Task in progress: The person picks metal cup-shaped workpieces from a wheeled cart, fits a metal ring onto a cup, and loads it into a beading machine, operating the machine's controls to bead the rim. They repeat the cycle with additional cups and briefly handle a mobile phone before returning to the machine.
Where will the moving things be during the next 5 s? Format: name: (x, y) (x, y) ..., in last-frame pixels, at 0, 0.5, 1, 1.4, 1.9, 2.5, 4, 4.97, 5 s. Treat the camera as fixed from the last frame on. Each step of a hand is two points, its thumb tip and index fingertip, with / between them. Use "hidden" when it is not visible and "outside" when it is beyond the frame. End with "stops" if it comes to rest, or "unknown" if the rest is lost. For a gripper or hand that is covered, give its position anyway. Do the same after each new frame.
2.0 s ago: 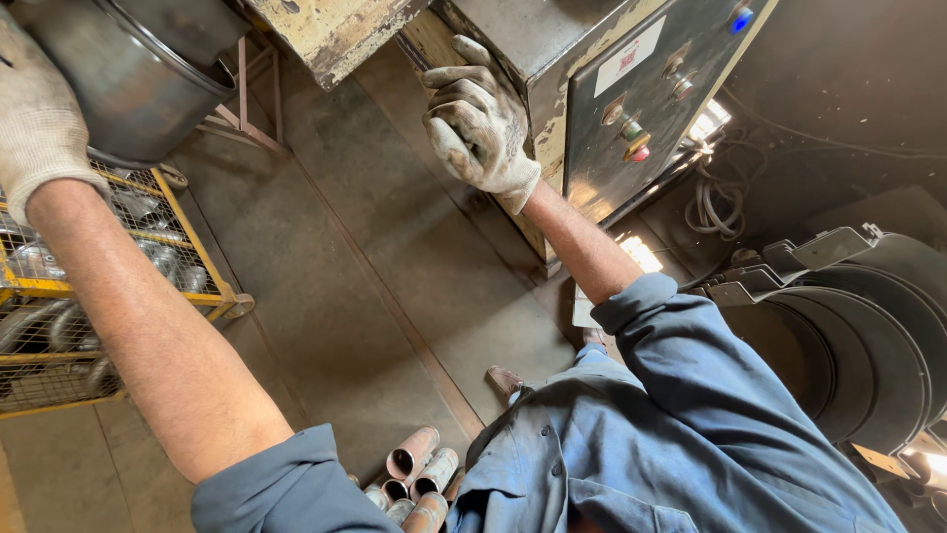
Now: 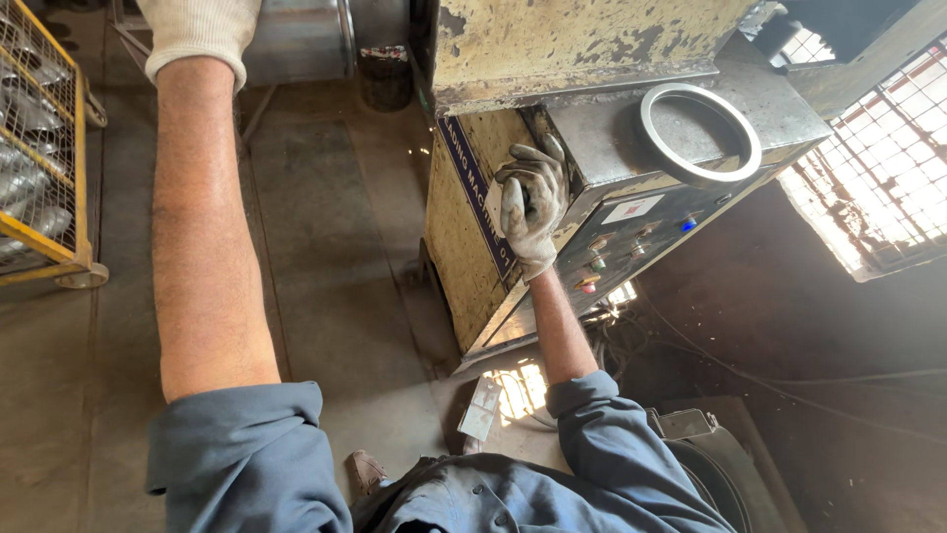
beaded steel cylinder: hidden hidden hidden (267, 8) (266, 13) (239, 7) (237, 18) stops

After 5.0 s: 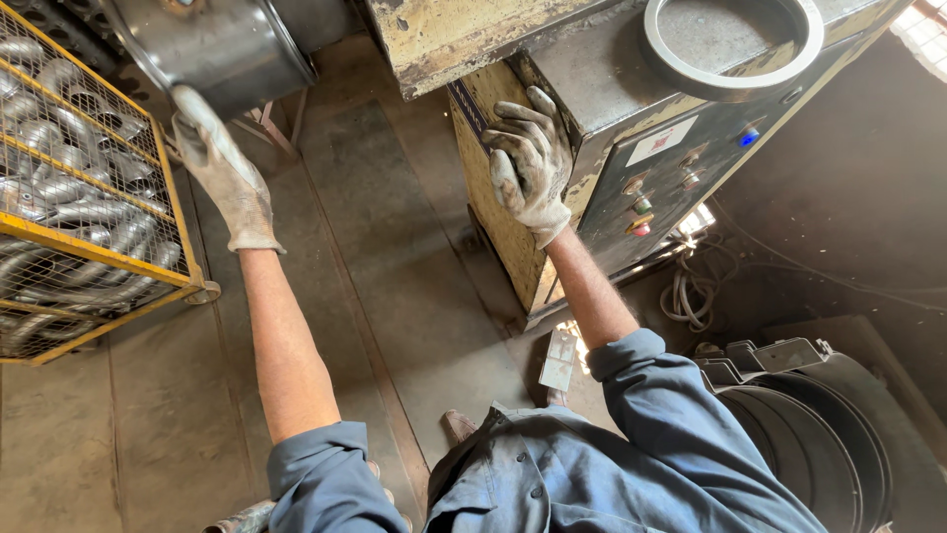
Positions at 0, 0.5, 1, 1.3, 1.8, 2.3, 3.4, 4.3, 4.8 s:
beaded steel cylinder: (212, 49) (207, 54) (195, 54) (230, 67) hidden hidden (225, 58) (238, 149) (338, 434)
left hand: (194, 101)/(173, 77) (199, 113)/(162, 92) (173, 99)/(152, 78) (209, 97)/(171, 58) unknown
right hand: (497, 154)/(488, 137) (495, 156)/(488, 137) (495, 162)/(490, 145) (497, 150)/(515, 119) (477, 151)/(467, 129) (487, 153)/(484, 129) (482, 125)/(490, 110) (464, 141)/(507, 86) unknown

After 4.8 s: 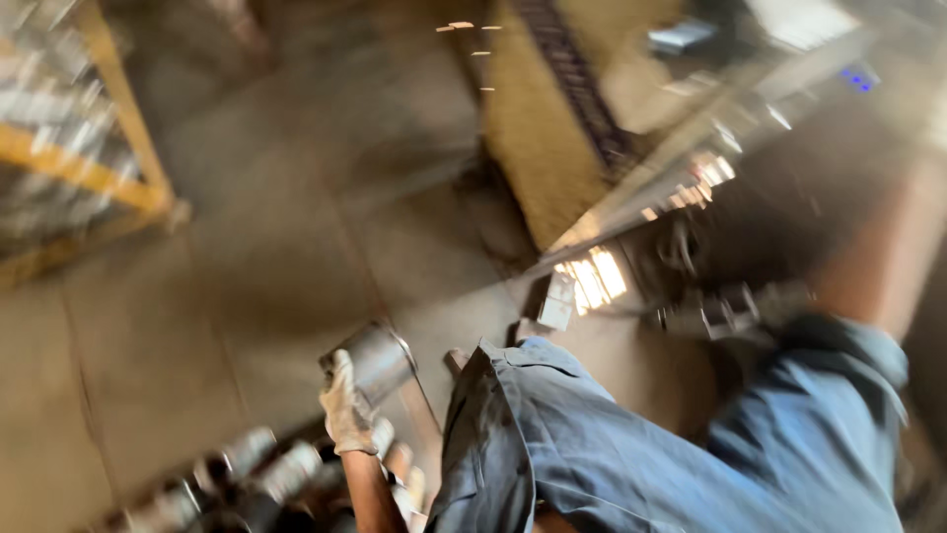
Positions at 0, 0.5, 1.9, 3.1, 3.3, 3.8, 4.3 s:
beaded steel cylinder: (370, 366) (355, 375) outside outside outside outside outside
flat metal ring: hidden hidden (291, 188) outside outside outside outside
left hand: (351, 366)/(350, 360) (345, 382)/(341, 362) outside outside outside outside outside

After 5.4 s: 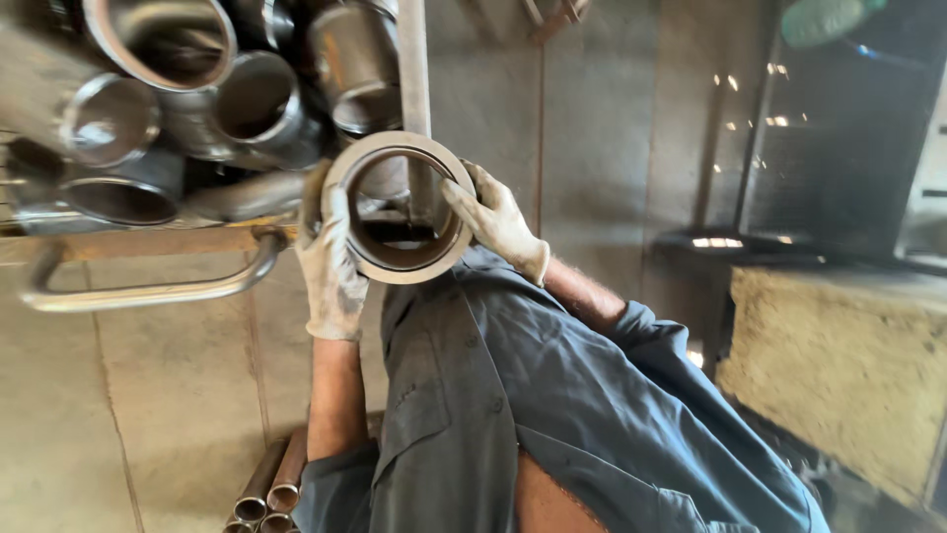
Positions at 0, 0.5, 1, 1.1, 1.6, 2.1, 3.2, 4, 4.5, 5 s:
beaded steel cylinder: (398, 207) (397, 216) (395, 225) (394, 225) (410, 227) (377, 203) (390, 198) (397, 205) (397, 212) (339, 130)
flat metal ring: (398, 207) (397, 212) (390, 215) (389, 217) (508, 206) (568, 182) (453, 185) (397, 204) (432, 206) (581, 154)
left hand: (334, 194)/(329, 168) (343, 194)/(325, 169) (342, 208)/(315, 184) (339, 211)/(309, 185) (424, 287)/(412, 237) (322, 185)/(324, 208) (295, 186)/(325, 139) (326, 168)/(335, 146) (392, 224)/(345, 156) (286, 87)/(309, 100)
right hand: (453, 193)/(454, 166) (439, 189)/(441, 165) (432, 191)/(438, 170) (431, 192)/(439, 165) (547, 212)/(555, 203) (579, 191)/(591, 181) (519, 167)/(497, 163) (463, 222)/(459, 191) (501, 199)/(482, 181) (587, 153)/(596, 142)

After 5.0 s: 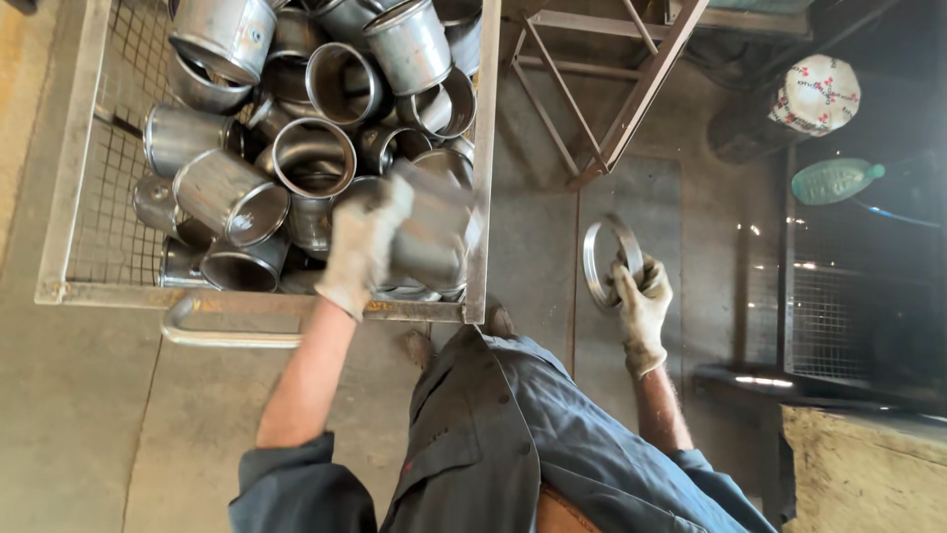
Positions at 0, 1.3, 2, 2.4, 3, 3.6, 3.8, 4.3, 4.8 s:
flat metal ring: (611, 262) (642, 398) outside outside outside outside outside outside hidden
left hand: (402, 195)/(411, 206) (572, 326)/(576, 313) (588, 436)/(584, 414) (644, 497)/(628, 477) outside outside outside outside outside
right hand: (616, 261)/(624, 254) (612, 398)/(615, 384) outside outside outside outside outside outside outside

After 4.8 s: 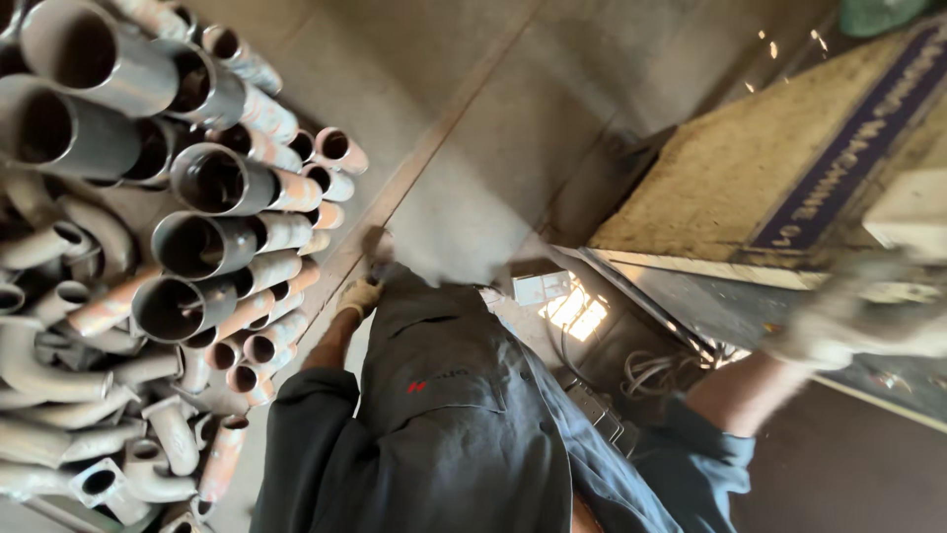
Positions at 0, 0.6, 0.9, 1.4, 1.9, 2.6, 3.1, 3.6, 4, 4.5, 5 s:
plain steel cylinder: (96, 56) (96, 56) (96, 56) (90, 57) (208, 85) (598, 23) outside outside outside outside outside
left hand: (394, 272)/(380, 275) (314, 241)/(315, 231) (171, 153)/(160, 143) (137, 66)/(135, 66) (175, 53)/(181, 58) (505, 10)/outside outside outside outside outside (581, 129)/(591, 125)
right hand: (835, 237)/(886, 237) (431, 320)/(435, 317) (414, 304)/(414, 296) (389, 280)/(399, 282) (436, 315)/(444, 318) (533, 343)/(526, 352) (565, 325)/(549, 336) (595, 293)/(582, 301) (723, 230)/(757, 219) outside (930, 218)/outside

